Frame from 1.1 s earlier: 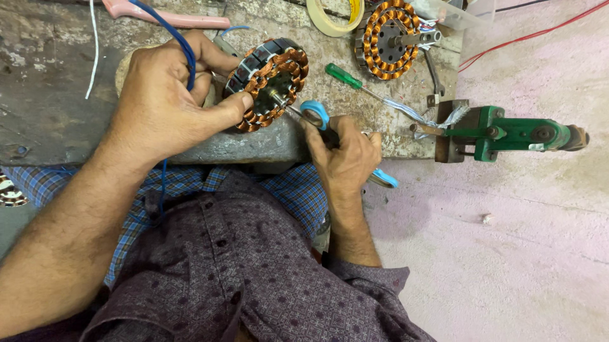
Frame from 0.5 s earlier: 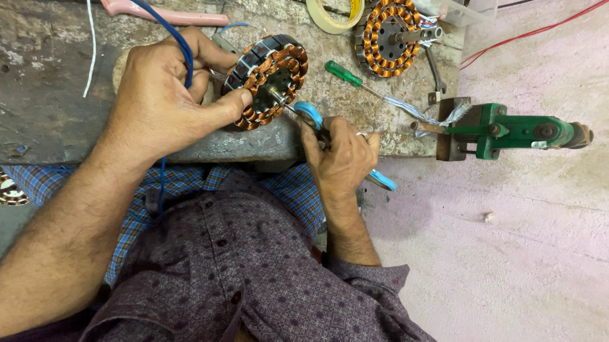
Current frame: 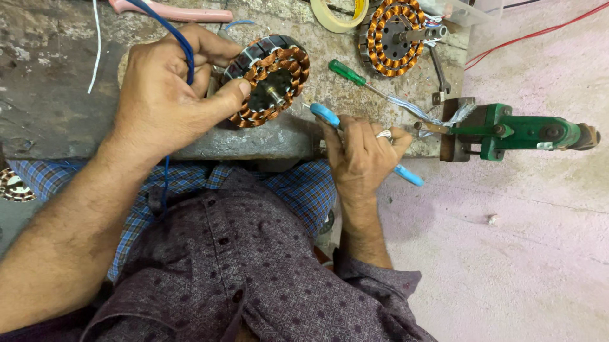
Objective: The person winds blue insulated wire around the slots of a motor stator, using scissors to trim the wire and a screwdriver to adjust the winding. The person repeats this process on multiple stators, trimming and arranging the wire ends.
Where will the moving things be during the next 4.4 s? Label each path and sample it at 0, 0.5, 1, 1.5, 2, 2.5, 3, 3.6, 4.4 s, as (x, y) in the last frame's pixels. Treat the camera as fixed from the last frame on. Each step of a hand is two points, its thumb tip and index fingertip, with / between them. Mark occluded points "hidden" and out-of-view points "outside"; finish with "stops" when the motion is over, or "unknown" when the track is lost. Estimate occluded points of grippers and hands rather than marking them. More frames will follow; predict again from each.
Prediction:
copper-wound motor stator: (266, 81) (266, 81) (264, 83) (269, 86) (272, 106) (277, 100) (274, 100) (273, 101) (268, 101)
blue-handled scissors: (350, 136) (339, 137) (331, 138) (364, 169) (331, 167) (321, 169) stops
blue insulated wire: (188, 53) (187, 52) (185, 53) (190, 56) (210, 61) (217, 65) stops
left hand: (241, 86)/(233, 59) (243, 82)/(224, 66) (244, 85)/(231, 54) (249, 93)/(243, 61) (268, 93)/(261, 70) (267, 91)/(253, 73) (265, 94)/(253, 73) stops
right hand: (323, 118)/(341, 123) (318, 124)/(312, 116) (318, 126)/(307, 114) (330, 164)/(358, 164) (304, 154)/(317, 149) (296, 149)/(300, 145) (294, 154)/(292, 137) (291, 158)/(291, 137) (291, 156)/(289, 133)

